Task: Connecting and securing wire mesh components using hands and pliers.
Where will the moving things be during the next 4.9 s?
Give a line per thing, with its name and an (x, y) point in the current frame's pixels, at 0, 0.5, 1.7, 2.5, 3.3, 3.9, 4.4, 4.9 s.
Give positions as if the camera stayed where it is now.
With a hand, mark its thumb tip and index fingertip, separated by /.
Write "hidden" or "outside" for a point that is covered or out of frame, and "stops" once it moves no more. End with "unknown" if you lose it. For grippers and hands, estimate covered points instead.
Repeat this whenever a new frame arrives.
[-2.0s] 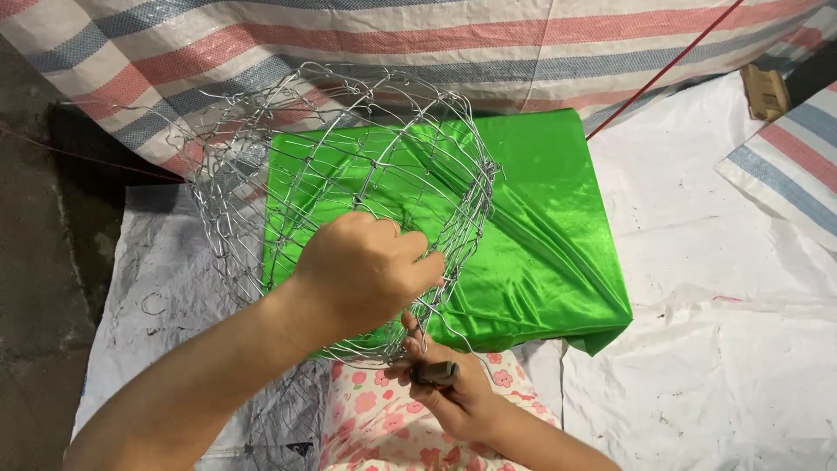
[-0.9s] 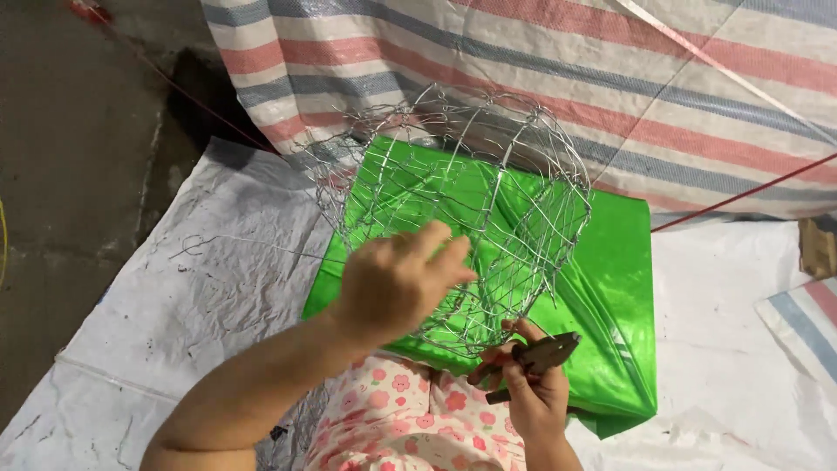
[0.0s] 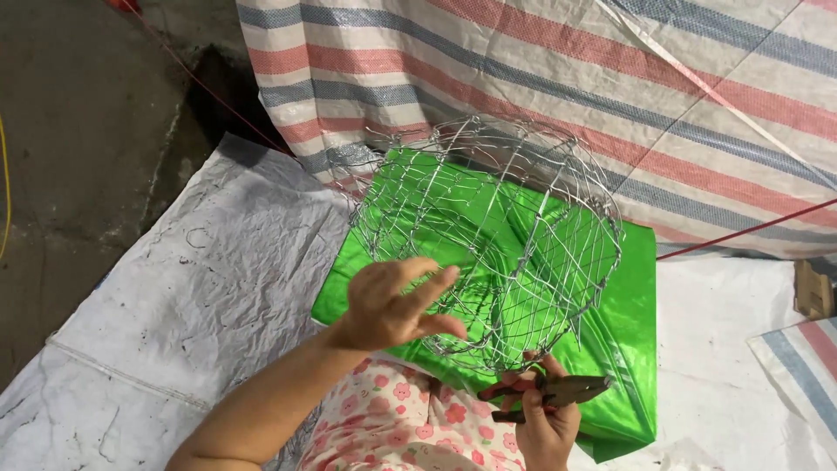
silver wire mesh basket: (487, 242) (487, 247) (461, 235) (454, 229) (442, 226) (442, 228) (446, 223) (445, 221)
pliers with red and black handles: (549, 392) (549, 397) (518, 387) (522, 382) (536, 384) (491, 386) (490, 380) (496, 375)
long thin silver wire strand: hidden hidden (295, 262) (295, 281) (303, 321) (308, 345) (318, 333) (319, 333)
left hand: (465, 326)/(452, 268) (440, 308)/(429, 244) (471, 302)/(464, 285) (478, 302)/(450, 311) (449, 317)/(453, 312) (447, 335)/(449, 327) (449, 342)/(456, 335) (451, 344)/(454, 339)
right hand: (530, 392)/(544, 355) (530, 396)/(541, 361) (494, 391)/(507, 357) (500, 390)/(507, 354) (516, 390)/(523, 351) (482, 401)/(465, 370) (476, 397)/(471, 367) (480, 400)/(479, 368)

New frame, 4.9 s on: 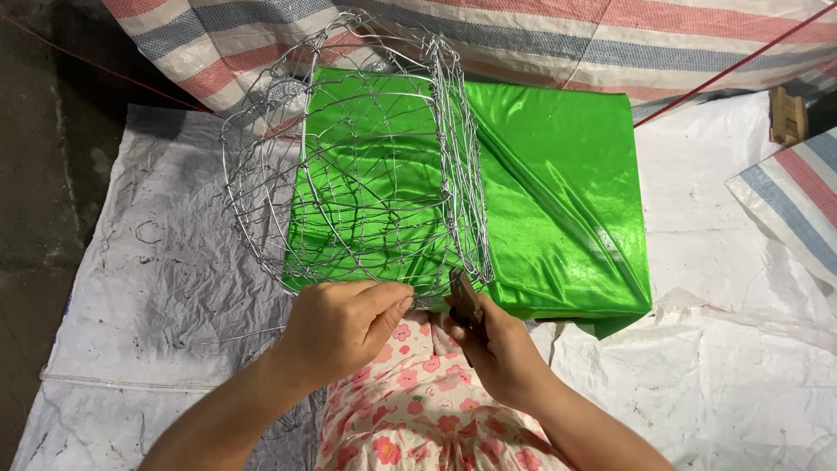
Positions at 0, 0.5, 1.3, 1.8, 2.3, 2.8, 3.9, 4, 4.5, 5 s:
silver wire mesh basket: (357, 160) (359, 161) (364, 167) (358, 159) (360, 167) (364, 166) (353, 167) (352, 158) (364, 147) (379, 150)
pliers with red and black handles: (467, 309) (470, 311) (450, 361) (448, 368) (501, 306) (495, 311) (511, 289) (511, 285) (481, 247) (493, 252)
long thin silver wire strand: (242, 336) (257, 339) hidden hidden (241, 322) (260, 342) (205, 331) (220, 324) (206, 288) (211, 274)
left hand: (402, 299)/(406, 292) (400, 310)/(412, 297) (371, 322)/(400, 310) (384, 288)/(387, 279) (424, 301)/(434, 294) (420, 290)/(415, 304) (352, 301)/(343, 290) (357, 285)/(353, 278) (365, 259)/(367, 258) (391, 263)/(392, 263)
right hand: (456, 338)/(447, 307) (456, 336)/(454, 310) (479, 371)/(462, 384) (467, 368)/(424, 375) (494, 313)/(485, 272) (484, 315)/(473, 277) (497, 302)/(485, 272) (494, 303)/(483, 272) (496, 260)/(482, 226) (509, 263)/(489, 220)

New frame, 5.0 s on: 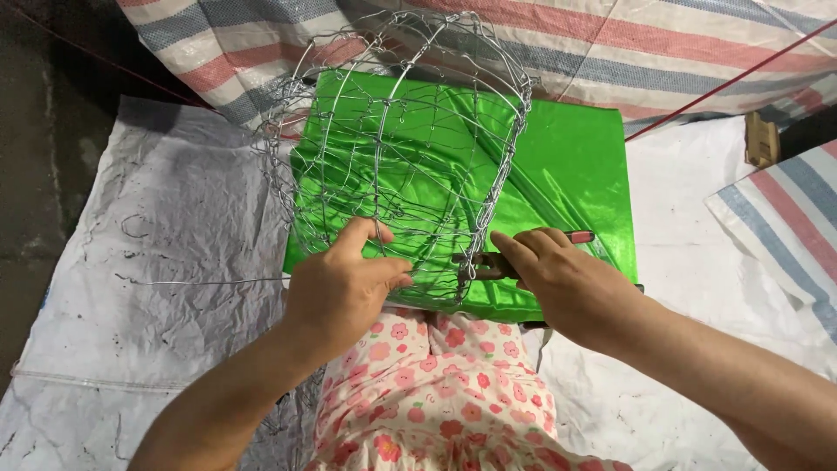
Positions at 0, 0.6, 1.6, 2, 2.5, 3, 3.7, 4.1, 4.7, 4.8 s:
silver wire mesh basket: (396, 160) (412, 167) (424, 164) stops
pliers with red and black handles: (504, 266) (503, 280) (506, 292) (505, 295) stops
long thin silver wire strand: (222, 281) (231, 275) stops
left hand: (405, 274)/(406, 274) (409, 279)/(415, 281) (413, 283)/(419, 284) (409, 281)/(423, 288) (415, 287)/(424, 287) (422, 298)/(423, 293) (413, 301)/(423, 301) (409, 297)/(421, 299) (410, 303)/(423, 302) (411, 296)/(421, 301)
right hand: (520, 276)/(500, 233) (517, 285)/(501, 251) (537, 296)/(511, 266) (547, 301)/(512, 266) (545, 300)/(509, 269) (536, 306)/(507, 273) (532, 303)/(512, 278) (530, 305)/(512, 278) (522, 304)/(512, 276) (523, 305)/(510, 276)

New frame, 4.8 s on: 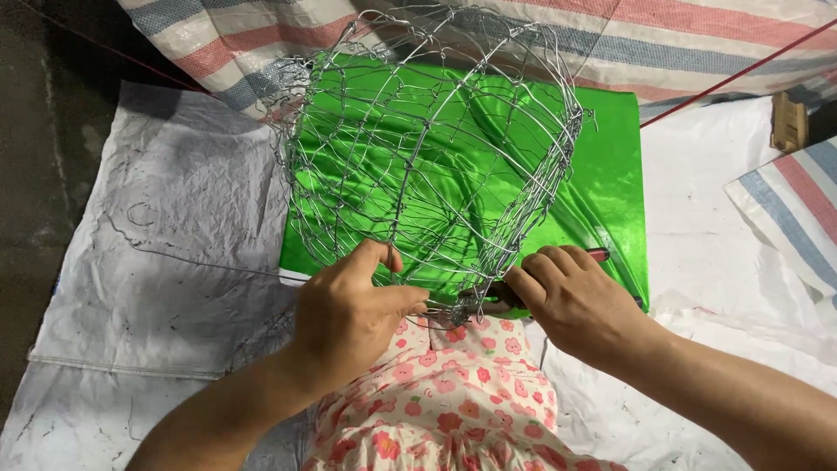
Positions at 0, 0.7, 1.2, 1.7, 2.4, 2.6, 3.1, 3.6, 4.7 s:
silver wire mesh basket: (428, 160) (431, 161) (412, 155) (391, 142) (387, 162) (385, 162) (372, 171) (404, 171) (496, 145)
pliers with red and black handles: (505, 294) (508, 294) (561, 264) (561, 229) (546, 244) (559, 266) stops
long thin silver wire strand: (229, 267) (230, 259) (224, 245) (208, 234) (197, 252) (192, 253) (169, 229) (200, 232) hidden
left hand: (411, 292)/(421, 296) (410, 288)/(423, 295) (412, 257)/(410, 256) (384, 217)/(391, 214) (382, 237)/(389, 235) (374, 237)/(391, 227) (334, 233)/(339, 224) (315, 231)/(304, 223) (513, 101)/outside
right hand: (526, 299)/(513, 270) (524, 295)/(516, 270) (580, 275)/(562, 242) (563, 249)/(568, 229) (544, 255)/(546, 229) (545, 220)/(557, 184) (366, 106)/(362, 27) (447, 57)/(419, 11) (579, 225)/(603, 202)

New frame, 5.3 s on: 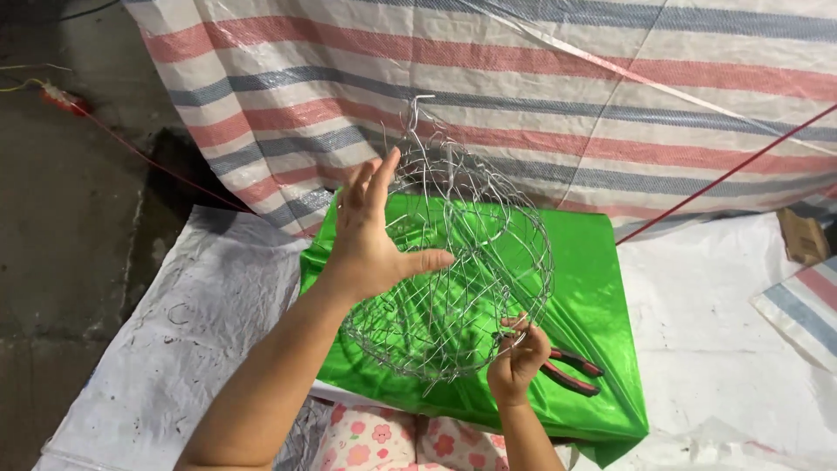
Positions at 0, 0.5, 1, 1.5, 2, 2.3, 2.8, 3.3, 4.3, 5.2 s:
silver wire mesh basket: (445, 259) (450, 270) (441, 270) (442, 267) (440, 265) (438, 266) (437, 269) (437, 273) (433, 276) (432, 281)
left hand: (451, 260)/(398, 157) (470, 315)/(428, 219) (486, 314)/(450, 249) (462, 333)/(443, 258) (456, 323)/(445, 255) (442, 327)/(446, 253) (450, 325)/(447, 254) (473, 258)/(464, 243) (466, 267)/(453, 270) (448, 223)/(430, 221)
right hand: (505, 337)/(528, 327) (541, 357)/(555, 337) (467, 282)/(473, 242) (488, 283)/(483, 252) (478, 277)/(476, 247) (477, 278)/(474, 248) (471, 266)/(475, 231) (465, 271)/(488, 226) (461, 298)/(478, 262) (464, 283)/(476, 264)

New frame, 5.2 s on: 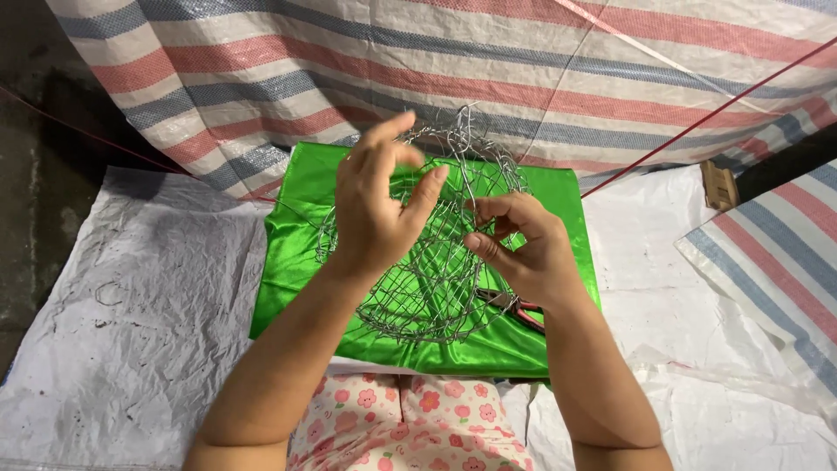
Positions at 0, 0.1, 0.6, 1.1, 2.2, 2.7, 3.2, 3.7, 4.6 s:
left hand: (443, 168)/(421, 168) (456, 161)/(445, 124) (446, 136)/(446, 128) (470, 154)/(456, 104) (470, 194)/(461, 196) (458, 216)/(436, 137) (448, 204)/(456, 173) (456, 191)/(442, 157) (443, 205)/(445, 161)
right hand: (458, 236)/(469, 215) (457, 237)/(466, 214) (456, 243)/(463, 208) (453, 250)/(469, 223) (461, 262)/(479, 231) (458, 250)/(473, 221) (450, 252)/(471, 225) (459, 239)/(473, 223) (476, 222)/(479, 214)

